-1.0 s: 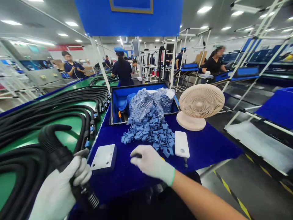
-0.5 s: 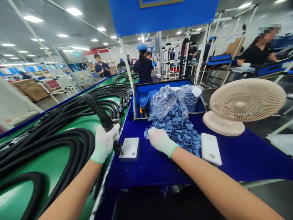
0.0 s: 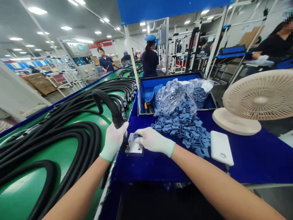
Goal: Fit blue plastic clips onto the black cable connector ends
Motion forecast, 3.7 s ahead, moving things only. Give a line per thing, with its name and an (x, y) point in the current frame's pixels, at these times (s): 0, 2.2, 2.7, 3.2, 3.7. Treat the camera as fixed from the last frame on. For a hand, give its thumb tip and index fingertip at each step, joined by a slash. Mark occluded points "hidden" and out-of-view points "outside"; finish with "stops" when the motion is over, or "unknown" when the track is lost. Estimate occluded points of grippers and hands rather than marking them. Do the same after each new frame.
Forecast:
yellow-handled pliers: hidden hidden hidden (181, 150) (184, 157)

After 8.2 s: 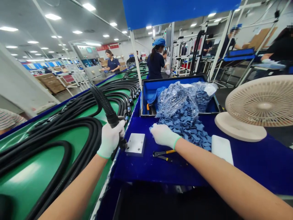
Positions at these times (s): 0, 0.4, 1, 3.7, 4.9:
black corrugated hose with connector: hidden hidden hidden (106, 164) (113, 155)
yellow-handled pliers: (165, 155) (165, 155) (165, 155) (160, 158) (156, 157)
blue plastic clip: (151, 129) (143, 133) (124, 136) hidden hidden
right hand: (156, 135)/(154, 133) (141, 138)/(141, 137) (123, 142)/(131, 142) (174, 172)/(167, 172) (161, 174)/(161, 169)

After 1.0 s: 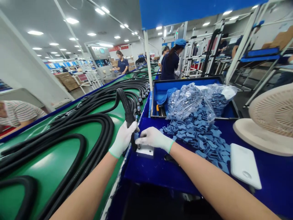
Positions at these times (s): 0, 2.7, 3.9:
black corrugated hose with connector: hidden (122, 164) (130, 155)
left hand: (135, 122)/(136, 126) (158, 157)/(155, 151) (167, 152)/(163, 141)
right hand: (136, 142)/(143, 142) (193, 179)/(186, 179) (177, 180)/(178, 175)

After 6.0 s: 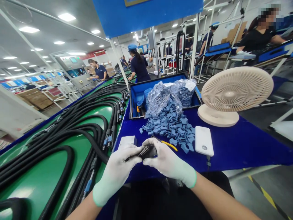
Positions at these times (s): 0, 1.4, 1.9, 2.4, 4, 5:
black corrugated hose with connector: (104, 158) (106, 161) (89, 124) (103, 126) (88, 163) hidden
yellow-handled pliers: (168, 145) (168, 145) (168, 145) (168, 145) (168, 145) (153, 146)
blue plastic clip: hidden hidden (141, 130) (130, 137) (84, 179) hidden
left hand: (140, 157)/(145, 151) (124, 159)/(131, 157) (108, 127)/(107, 127) (115, 129)/(115, 128) unknown
right hand: (146, 163)/(143, 147) (137, 182)/(141, 162) (145, 135)/(145, 134) (130, 140)/(128, 137) (96, 206)/(93, 200) (158, 151)/(158, 148)

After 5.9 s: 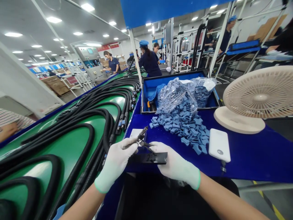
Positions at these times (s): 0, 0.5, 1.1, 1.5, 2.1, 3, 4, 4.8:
black corrugated hose with connector: (107, 147) (110, 144) (115, 142) (114, 141) (116, 155) (112, 117) (119, 114) (97, 154)
yellow-handled pliers: (149, 147) (150, 150) (154, 146) (176, 149) stops
blue plastic clip: hidden hidden hidden hidden hidden hidden (128, 132) (93, 172)
left hand: (138, 143)/(139, 138) (140, 139)/(145, 133) (148, 136)/(149, 130) (144, 133)/(147, 129) (152, 154)/(159, 143) (126, 122)/(126, 121) (130, 120)/(130, 118) (76, 201)/(80, 194)
right hand: (158, 161)/(151, 160) (154, 161)/(156, 160) (159, 155)/(158, 153) (158, 166)/(156, 145) (158, 165)/(156, 148) (178, 126)/(175, 126) (129, 135)/(133, 136) (132, 138)/(131, 138)

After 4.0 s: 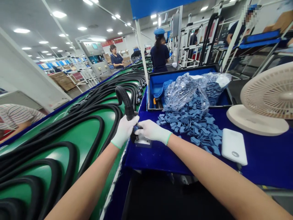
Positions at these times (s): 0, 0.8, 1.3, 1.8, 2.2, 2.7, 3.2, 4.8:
black corrugated hose with connector: (129, 110) (106, 150) (106, 150) (106, 150) (106, 150) hidden hidden hidden
black corrugated hose with connector: hidden hidden (79, 202) (102, 168) (112, 169) (114, 158) (116, 151) (122, 149)
yellow-handled pliers: (190, 148) (190, 148) (190, 148) (190, 148) (190, 148) (177, 145) (160, 151) (172, 144)
blue plastic clip: (136, 129) (102, 168) (102, 168) (102, 168) (102, 168) hidden hidden hidden
left hand: (139, 117)/(138, 115) (86, 194)/(89, 188) (89, 204)/(85, 198) (97, 166)/(95, 163) (140, 175)/(141, 169) (148, 153)/(147, 147) (148, 147)/(147, 140) (155, 135)/(152, 127)
right hand: (137, 132)/(141, 133) (140, 135)/(139, 135) (139, 144)/(136, 145) (131, 219)/(121, 194) (170, 169)/(176, 165) (185, 153)/(185, 151) (172, 164)/(160, 163) unknown

